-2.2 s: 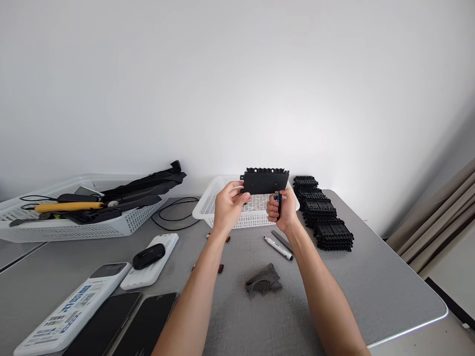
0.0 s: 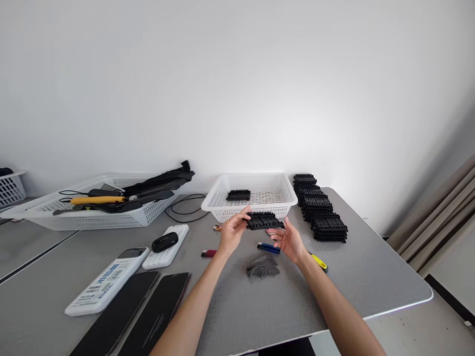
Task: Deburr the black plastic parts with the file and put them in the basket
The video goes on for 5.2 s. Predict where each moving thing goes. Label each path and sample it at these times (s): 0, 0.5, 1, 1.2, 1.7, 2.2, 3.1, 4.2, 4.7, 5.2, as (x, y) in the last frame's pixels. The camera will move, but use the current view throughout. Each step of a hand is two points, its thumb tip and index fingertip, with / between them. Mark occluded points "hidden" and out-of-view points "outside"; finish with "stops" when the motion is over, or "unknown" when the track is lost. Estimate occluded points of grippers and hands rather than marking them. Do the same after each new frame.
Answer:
black plastic plate with toothed edges: (264, 221) (260, 225) (258, 226) (252, 221) (246, 220) (244, 205) (254, 186) stops
flat file with yellow-black handle: (313, 257) (313, 257) (297, 249) (298, 248) (279, 193) (283, 175) (282, 171) (260, 183) (268, 179) (270, 180)
left hand: (250, 221)/(249, 221) (255, 225)/(247, 216) (252, 226)/(245, 218) (245, 223)/(238, 215) (239, 222)/(231, 216) (237, 207)/(228, 203) (248, 184)/(239, 176) stops
right hand: (283, 218)/(276, 225) (274, 229)/(271, 228) (299, 251)/(299, 248) (301, 247)/(299, 251) (284, 188)/(279, 195) (280, 178)/(281, 190) (287, 172)/(290, 187) (267, 186)/(283, 195) (271, 184)/(287, 194) (271, 184)/(287, 195)

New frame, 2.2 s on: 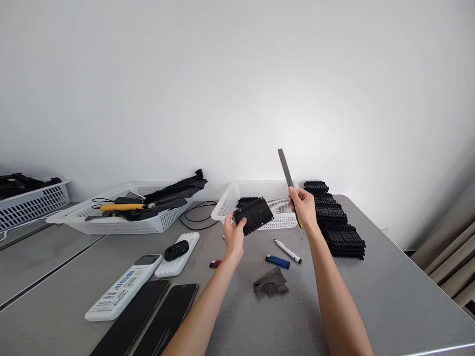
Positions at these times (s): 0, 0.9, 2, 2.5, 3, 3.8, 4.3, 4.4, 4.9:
black plastic plate with toothed edges: (253, 215) (263, 196) (261, 196) (259, 195) (261, 196) stops
flat file with yellow-black handle: (292, 189) (285, 184) (261, 197) (271, 193) stops
left hand: (246, 217)/(237, 212) (257, 194)/(248, 186) stops
right hand: (289, 188)/(290, 201) (297, 183)/(300, 198) (276, 197)/(293, 207) (280, 195)/(297, 205) stops

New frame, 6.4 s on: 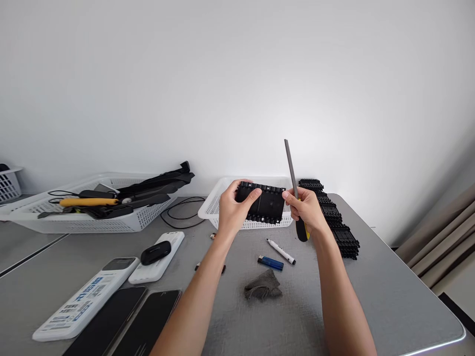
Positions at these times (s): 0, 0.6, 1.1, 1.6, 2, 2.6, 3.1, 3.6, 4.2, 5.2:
black plastic plate with toothed edges: (261, 203) (260, 188) (270, 204) (261, 197) (262, 196) (257, 194) (259, 195) (258, 195) (254, 194) (258, 195)
flat file with yellow-black handle: (295, 191) (294, 196) (299, 193) (276, 199) (268, 201) (271, 198) (263, 204) (264, 205) (273, 200) (293, 194)
left hand: (260, 190)/(253, 185) (244, 182)/(244, 178) (271, 199)/(266, 190) (261, 196)/(254, 188) (259, 196)/(255, 190) (256, 195)/(248, 188) stops
right hand: (283, 193)/(287, 200) (278, 196)/(284, 196) (285, 187)/(289, 194) (275, 189)/(274, 213) (266, 194)/(269, 218) (272, 192)/(276, 215) (262, 196)/(266, 221) (262, 197)/(267, 221) (270, 194)/(275, 217) (284, 186)/(287, 203)

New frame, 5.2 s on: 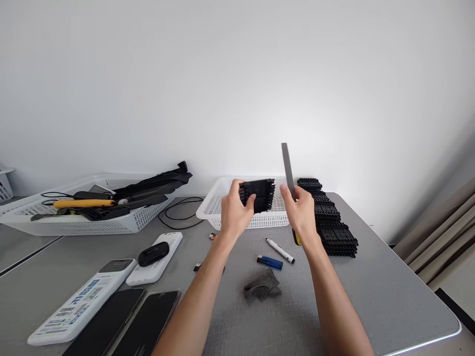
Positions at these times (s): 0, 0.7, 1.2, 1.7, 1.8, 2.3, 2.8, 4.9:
flat file with yellow-black handle: (292, 193) (291, 197) (288, 199) (297, 185) (292, 188) (273, 202) (278, 200) (286, 196)
left hand: (253, 196)/(249, 188) (258, 195)/(254, 182) (251, 191)/(232, 195) (255, 194)/(248, 185) (254, 194)/(247, 184) (257, 195)/(250, 188) (257, 194)/(248, 183) (256, 193)/(246, 182)
right hand: (283, 186)/(286, 203) (275, 192)/(280, 196) (274, 194)/(280, 201) (298, 182)/(294, 195) (293, 184)/(295, 200) (264, 197)/(284, 209) (271, 194)/(291, 206) (281, 190)/(298, 205)

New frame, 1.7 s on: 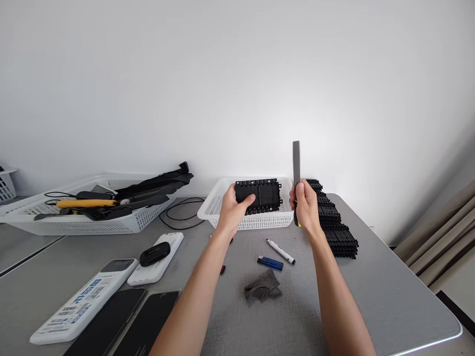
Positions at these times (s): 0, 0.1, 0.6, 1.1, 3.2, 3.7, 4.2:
flat file with yellow-black handle: (297, 186) (293, 189) (274, 203) (278, 200) (286, 197) (287, 197) (299, 188)
right hand: (299, 182)/(295, 196) (293, 184)/(295, 201) (265, 197)/(284, 209) (272, 194)/(291, 207) (281, 191)/(299, 205) (283, 191)/(300, 204) (294, 184)/(300, 194)

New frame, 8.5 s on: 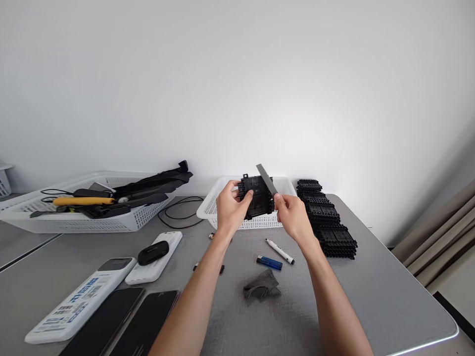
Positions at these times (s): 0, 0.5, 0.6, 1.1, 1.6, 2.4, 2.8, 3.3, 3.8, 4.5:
black plastic plate with toothed edges: (257, 197) (257, 195) (257, 195) (256, 194) (258, 196) (263, 186) (258, 184) stops
flat file with yellow-black handle: (280, 203) (274, 205) (277, 203) (285, 200) (286, 210) (298, 197) (307, 192) (280, 203) stops
left hand: (255, 191)/(247, 187) (254, 191)/(247, 186) (253, 191)/(247, 186) (253, 190)/(247, 185) (256, 192)/(244, 183) (255, 186)/(251, 182) (248, 186)/(244, 179) stops
right hand: (276, 194)/(278, 213) (272, 196)/(274, 215) (274, 195)/(276, 214) (281, 190)/(282, 207) (273, 199)/(269, 195) (285, 187)/(284, 187) (309, 180)/(302, 196) (273, 199)/(286, 214) (271, 199)/(281, 214) (269, 200)/(281, 215)

